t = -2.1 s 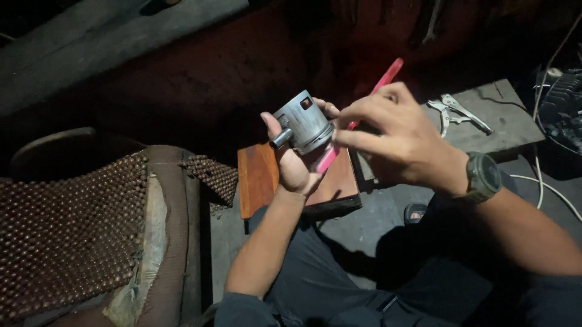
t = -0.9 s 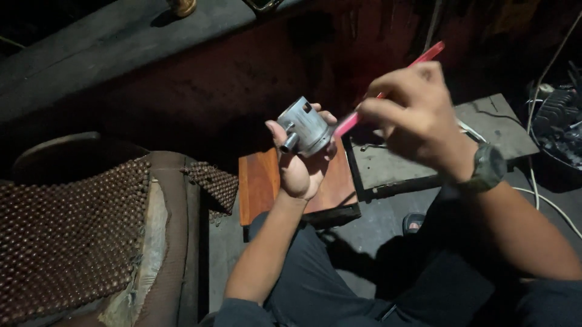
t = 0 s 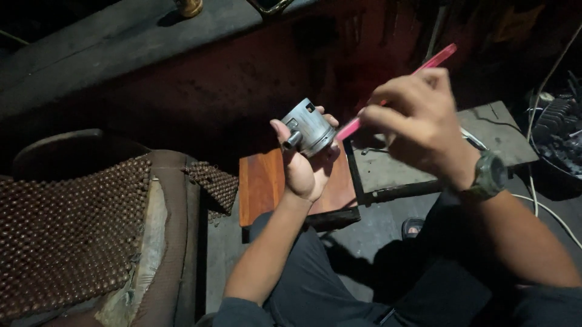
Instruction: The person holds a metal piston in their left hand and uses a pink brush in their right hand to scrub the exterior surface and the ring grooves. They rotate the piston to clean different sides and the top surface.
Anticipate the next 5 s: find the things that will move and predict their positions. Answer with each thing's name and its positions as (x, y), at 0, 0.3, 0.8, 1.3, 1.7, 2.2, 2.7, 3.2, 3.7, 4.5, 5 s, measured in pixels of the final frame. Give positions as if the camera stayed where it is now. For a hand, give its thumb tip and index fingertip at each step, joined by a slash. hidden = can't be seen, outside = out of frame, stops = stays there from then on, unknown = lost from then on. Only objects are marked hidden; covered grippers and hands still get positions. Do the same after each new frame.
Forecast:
pink toothbrush: (394, 94) (387, 106) (399, 90) (400, 90) (398, 90) (378, 106) (371, 114) (387, 106) (410, 85) (384, 106) (404, 89)
right hand: (385, 101)/(365, 113) (361, 121)/(357, 126) (363, 109)/(368, 110) (372, 101)/(365, 113) (361, 109)/(362, 114) (344, 130)/(343, 132) (336, 145)/(335, 146) (356, 125)/(347, 131) (372, 100)/(374, 104) (344, 128)/(344, 136) (380, 100)/(361, 115)

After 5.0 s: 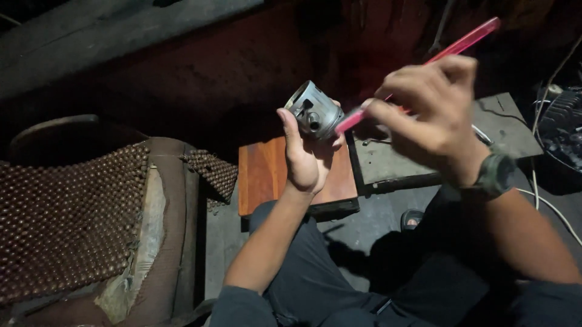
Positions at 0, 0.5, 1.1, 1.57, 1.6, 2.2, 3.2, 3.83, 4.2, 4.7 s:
metal piston with wrist pin: (314, 111) (315, 113) (324, 115) (322, 114) (322, 114) (325, 115) (326, 118) (326, 122) stops
pink toothbrush: (414, 76) (419, 70) (387, 98) (394, 90) (389, 94) (401, 78) (381, 100) (401, 85) (401, 84) (397, 88)
left hand: (279, 110)/(333, 105) (286, 111)/(334, 101) (296, 114)/(351, 107) (285, 109)/(344, 108) (286, 110)/(346, 109) (291, 111)/(349, 111) (294, 112)/(358, 114) (298, 119)/(339, 96) (301, 111)/(350, 97) (301, 110)/(355, 100)
right hand: (387, 88)/(367, 104) (367, 92)/(374, 95) (355, 122)/(351, 126) (368, 105)/(360, 113) (357, 114)/(354, 119) (377, 92)/(366, 103) (349, 123)/(346, 129) (370, 109)/(366, 113) (361, 109)/(364, 110) (359, 115)/(363, 113)

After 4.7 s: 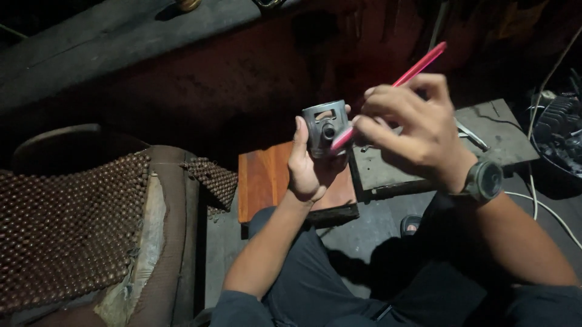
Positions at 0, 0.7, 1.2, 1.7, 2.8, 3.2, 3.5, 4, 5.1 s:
right hand: (353, 123)/(356, 120) (374, 106)/(366, 105) (361, 121)/(359, 116) (359, 128)/(358, 115) (362, 122)/(358, 120) (381, 105)/(365, 112) (366, 117)/(362, 115) (373, 118)/(358, 123) (358, 126)/(356, 122)

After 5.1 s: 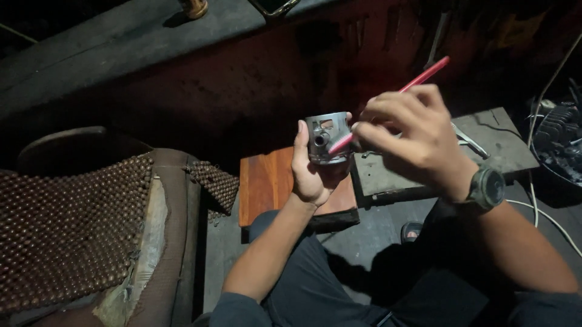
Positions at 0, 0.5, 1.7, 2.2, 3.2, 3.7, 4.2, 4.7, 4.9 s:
pink toothbrush: (388, 104) (390, 104) (392, 100) (389, 105) (387, 117) (390, 117) (393, 112) (379, 123) (391, 106)
left hand: (300, 121)/(352, 118) (300, 121)/(352, 118) (301, 123)/(351, 118) (301, 122)/(350, 119) (294, 123)/(347, 117) (297, 123)/(348, 118) (296, 123)/(347, 117) (296, 127)/(345, 132) (298, 127)/(346, 131)
right hand: (359, 131)/(357, 127) (369, 121)/(360, 127) (369, 116)/(360, 122) (366, 122)/(356, 128) (370, 127)/(357, 136) (379, 121)/(360, 129) (389, 116)/(363, 126) (380, 134)/(351, 140) (382, 117)/(362, 123)

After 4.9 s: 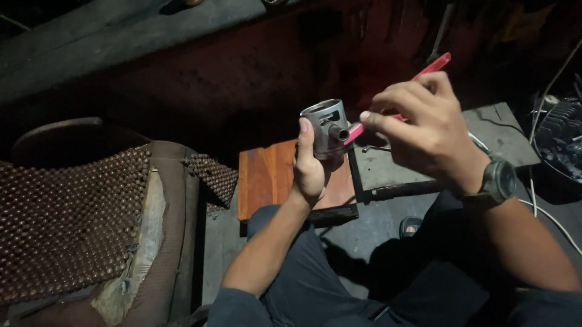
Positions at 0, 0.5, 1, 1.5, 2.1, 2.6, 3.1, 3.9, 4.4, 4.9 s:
pink toothbrush: (396, 99) (385, 110) (390, 102) (385, 117) (417, 85) (396, 101) (386, 110) stops
left hand: (299, 120)/(348, 125) (300, 120)/(345, 129) (294, 121)/(341, 119) (295, 118)/(344, 122) (288, 121)/(338, 110) (292, 121)/(342, 108) (292, 124)/(340, 110) (295, 129)/(336, 109) (297, 120)/(345, 112) (302, 119)/(351, 116)
right hand: (386, 110)/(365, 117) (371, 124)/(351, 126) (372, 112)/(362, 118) (371, 135)/(350, 134) (401, 86)/(385, 97) (370, 121)/(363, 116) (371, 124)/(366, 124) (380, 116)/(370, 124) (389, 115)/(366, 122) (385, 117)/(368, 122)

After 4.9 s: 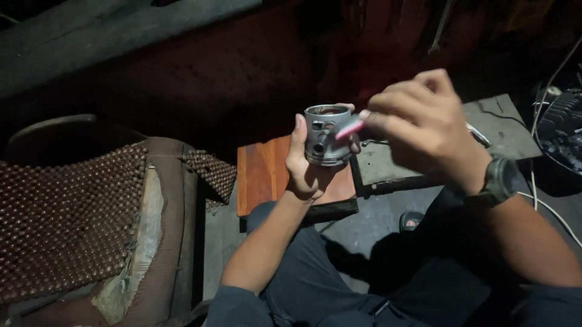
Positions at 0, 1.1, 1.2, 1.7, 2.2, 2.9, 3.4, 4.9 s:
metal piston with wrist pin: (328, 134) (320, 125) (317, 122) (324, 127) (331, 132) (326, 130) (337, 131) (323, 125)
pink toothbrush: (387, 107) (391, 112) (387, 127) (386, 117) (387, 114) (393, 101) (387, 111) (380, 108)
left hand: (300, 114)/(350, 110) (289, 109)/(341, 99) (284, 109)/(334, 95) (295, 113)/(338, 99) (308, 121)/(347, 102) (297, 115)/(343, 103) (315, 117)/(350, 103) (294, 109)/(345, 99)
right hand: (386, 112)/(368, 116) (387, 118)/(380, 107) (378, 131)/(373, 122) (375, 120)/(375, 114) (373, 110)/(382, 113) (383, 101)/(388, 103) (370, 114)/(374, 115) (371, 111)/(365, 111)

